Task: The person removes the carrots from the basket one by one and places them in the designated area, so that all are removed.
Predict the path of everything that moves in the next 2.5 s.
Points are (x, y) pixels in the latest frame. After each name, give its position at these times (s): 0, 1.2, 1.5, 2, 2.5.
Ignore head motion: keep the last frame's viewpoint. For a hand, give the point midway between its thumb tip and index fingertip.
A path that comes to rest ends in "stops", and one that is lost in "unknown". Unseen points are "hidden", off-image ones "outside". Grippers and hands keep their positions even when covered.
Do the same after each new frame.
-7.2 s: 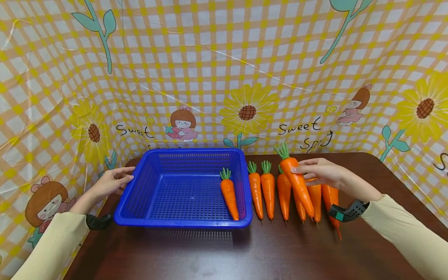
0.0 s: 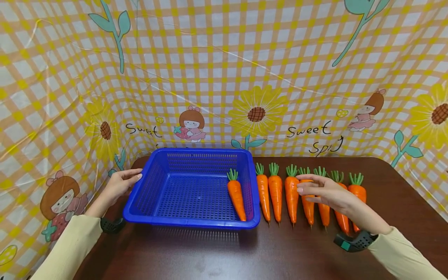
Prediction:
right hand: (309, 182) (270, 172) (262, 172) (251, 173) (242, 174)

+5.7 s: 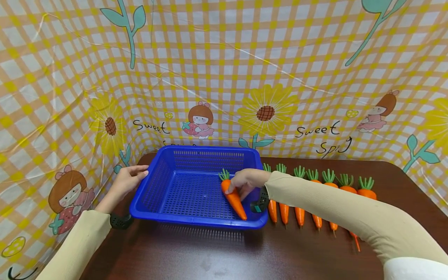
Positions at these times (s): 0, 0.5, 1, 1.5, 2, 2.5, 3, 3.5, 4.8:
orange toy carrot with green top: hidden (230, 192) (229, 185) (235, 182) (241, 179) (252, 179) (262, 178) (278, 181) hidden

